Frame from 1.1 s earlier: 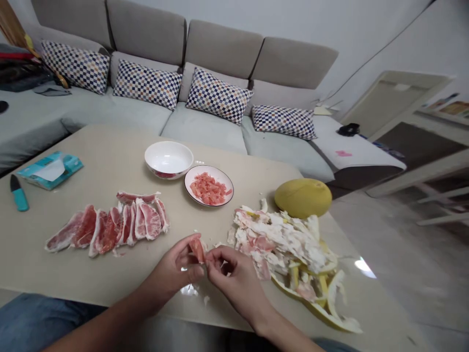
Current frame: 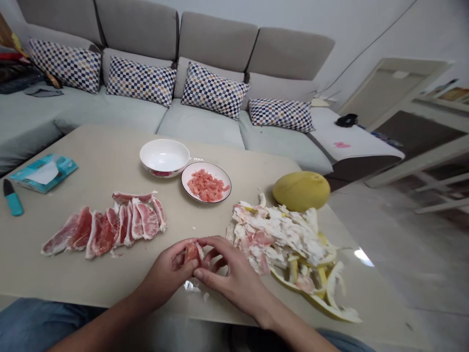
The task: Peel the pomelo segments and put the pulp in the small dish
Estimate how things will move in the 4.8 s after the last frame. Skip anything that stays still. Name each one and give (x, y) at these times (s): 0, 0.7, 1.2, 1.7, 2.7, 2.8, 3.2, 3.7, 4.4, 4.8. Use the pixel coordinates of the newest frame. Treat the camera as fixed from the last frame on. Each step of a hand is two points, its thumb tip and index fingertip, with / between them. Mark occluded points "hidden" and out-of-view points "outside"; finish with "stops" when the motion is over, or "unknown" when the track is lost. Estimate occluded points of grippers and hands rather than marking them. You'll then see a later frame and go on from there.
pink pomelo segment: (191, 255) (195, 261) (195, 260) (194, 259) (195, 255) (196, 256) (192, 254) (194, 249) (186, 236) (184, 238)
thin whitish pomelo membrane: (207, 258) (208, 259) (206, 253) (205, 255) (208, 256) (209, 254) (205, 255) (209, 249) (217, 244) (218, 249)
left hand: (202, 260)/(204, 248) (202, 263)/(203, 251) (199, 262)/(201, 248) (203, 271)/(199, 254) (199, 262)/(198, 247) (199, 262)/(199, 243) (202, 267)/(196, 244) (197, 254)/(195, 232) (188, 243)/(184, 222) (188, 245)/(184, 222)
right hand: (197, 270)/(196, 243) (211, 253)/(205, 260) (212, 251)/(208, 250) (203, 261)/(205, 261) (204, 255)/(204, 258) (206, 253)/(204, 259) (203, 258)/(199, 260) (210, 250)/(208, 255) (221, 246)/(219, 249) (225, 254)/(221, 255)

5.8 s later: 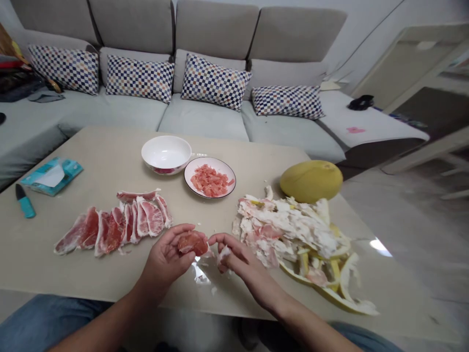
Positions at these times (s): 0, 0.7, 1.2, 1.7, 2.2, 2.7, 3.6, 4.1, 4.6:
pink pomelo segment: (193, 243) (198, 251) (195, 254) (196, 260) (196, 263) stops
thin whitish pomelo membrane: (224, 254) (219, 248) (217, 252) (219, 253) (219, 256) (228, 257) (230, 266) (231, 259) (228, 260)
left hand: (198, 250)/(193, 228) (206, 263)/(203, 235) (200, 251)/(200, 248) (198, 252)/(201, 257) (200, 253)/(202, 261) (200, 252)/(203, 258) (204, 255)/(203, 258) (202, 252)/(201, 258) (202, 252)/(201, 257)
right hand: (221, 257)/(210, 247) (211, 252)/(215, 262) (208, 257)/(214, 267) (217, 262)/(221, 264) (218, 252)/(223, 257) (209, 261)/(211, 254) (212, 262)/(210, 271) (218, 259)/(215, 263) (206, 257)/(208, 263)

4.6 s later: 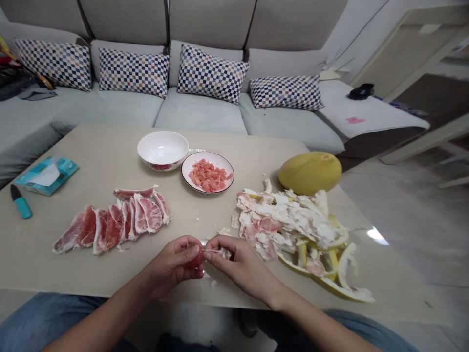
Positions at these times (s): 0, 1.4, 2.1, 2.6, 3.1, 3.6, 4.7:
pink pomelo segment: (195, 259) (196, 248) (198, 252) (201, 252) (195, 248) (188, 240) (196, 250)
thin whitish pomelo membrane: (226, 254) (238, 235) hidden hidden hidden hidden hidden
left hand: (200, 247)/(200, 252) (205, 256)/(197, 242) (208, 262)/(200, 250) (208, 261)/(201, 251) (203, 256)/(200, 250) (193, 244)/(193, 241) (199, 252)/(201, 251)
right hand: (204, 252)/(206, 258) (242, 230)/(243, 241) (205, 256)/(205, 254) (208, 252)/(207, 254) (217, 218)/(216, 220) (222, 194)/(221, 195) (213, 241)/(208, 244)

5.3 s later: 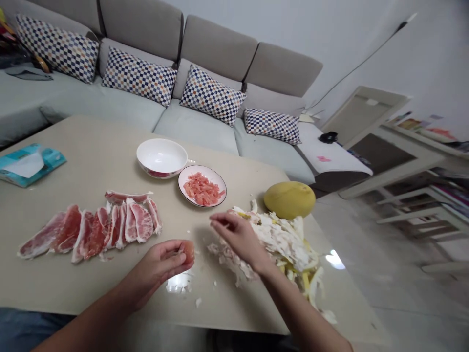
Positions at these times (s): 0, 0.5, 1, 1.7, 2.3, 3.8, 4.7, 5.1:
pink pomelo segment: (187, 254) (193, 262) (194, 267) (183, 250) (185, 251) (194, 260) (181, 240) (193, 259)
left hand: (189, 254)/(193, 254) (199, 269)/(199, 261) (200, 271)/(200, 264) (186, 247)/(187, 246) (189, 252)/(191, 247) (195, 261)/(194, 264) (181, 241)/(183, 243) (197, 261)/(194, 261)
right hand: (215, 222)/(209, 220) (200, 265)/(199, 263) (198, 268)/(200, 267) (211, 223)/(210, 224) (203, 246)/(201, 241) (209, 259)/(202, 259) (203, 201)/(201, 201) (196, 269)/(195, 261)

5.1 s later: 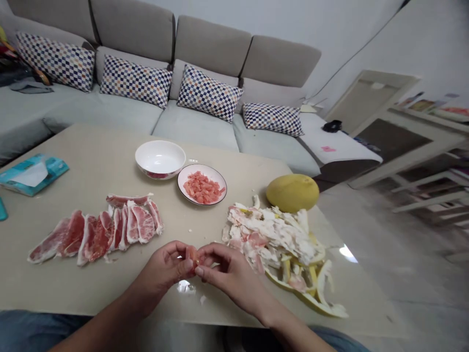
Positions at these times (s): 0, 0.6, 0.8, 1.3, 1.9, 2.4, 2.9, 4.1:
pink pomelo segment: (192, 257) (193, 261) (195, 265) (194, 267) (192, 263) (177, 241) (180, 243) (185, 250)
left hand: (196, 258)/(193, 259) (193, 258)/(194, 261) (194, 260)/(194, 264) (197, 264)/(196, 267) (194, 258)/(194, 263) (177, 237)/(180, 239) (181, 240)/(184, 242) (188, 246)/(188, 247)
right hand: (195, 267)/(194, 259) (203, 258)/(198, 267) (206, 254)/(201, 269) (201, 270)/(198, 270) (209, 243)/(206, 251) (205, 197)/(200, 197) (193, 262)/(193, 266) (218, 188)/(211, 186)

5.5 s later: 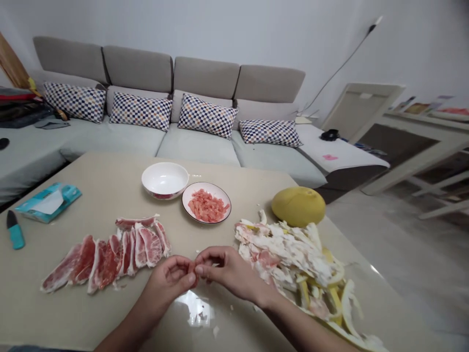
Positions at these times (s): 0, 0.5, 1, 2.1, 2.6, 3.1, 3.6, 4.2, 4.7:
pink pomelo segment: (192, 270) (191, 269) (190, 271) (191, 275) (193, 271) (198, 281) (197, 282) (196, 285) (189, 271)
left hand: (197, 274)/(196, 268) (192, 264)/(192, 268) (193, 264)/(192, 265) (192, 267)/(195, 266) (194, 267)/(196, 263) (202, 284)/(198, 277) (203, 284)/(207, 284) (195, 272)/(204, 281) (185, 260)/(192, 274)
right hand: (194, 270)/(193, 270) (213, 198)/(211, 194) (213, 211)/(211, 213) (219, 193)/(219, 195) (255, 244)/(257, 246) (214, 272)/(210, 264) (207, 275)/(205, 285) (208, 277)/(203, 283) (207, 282)/(204, 290)

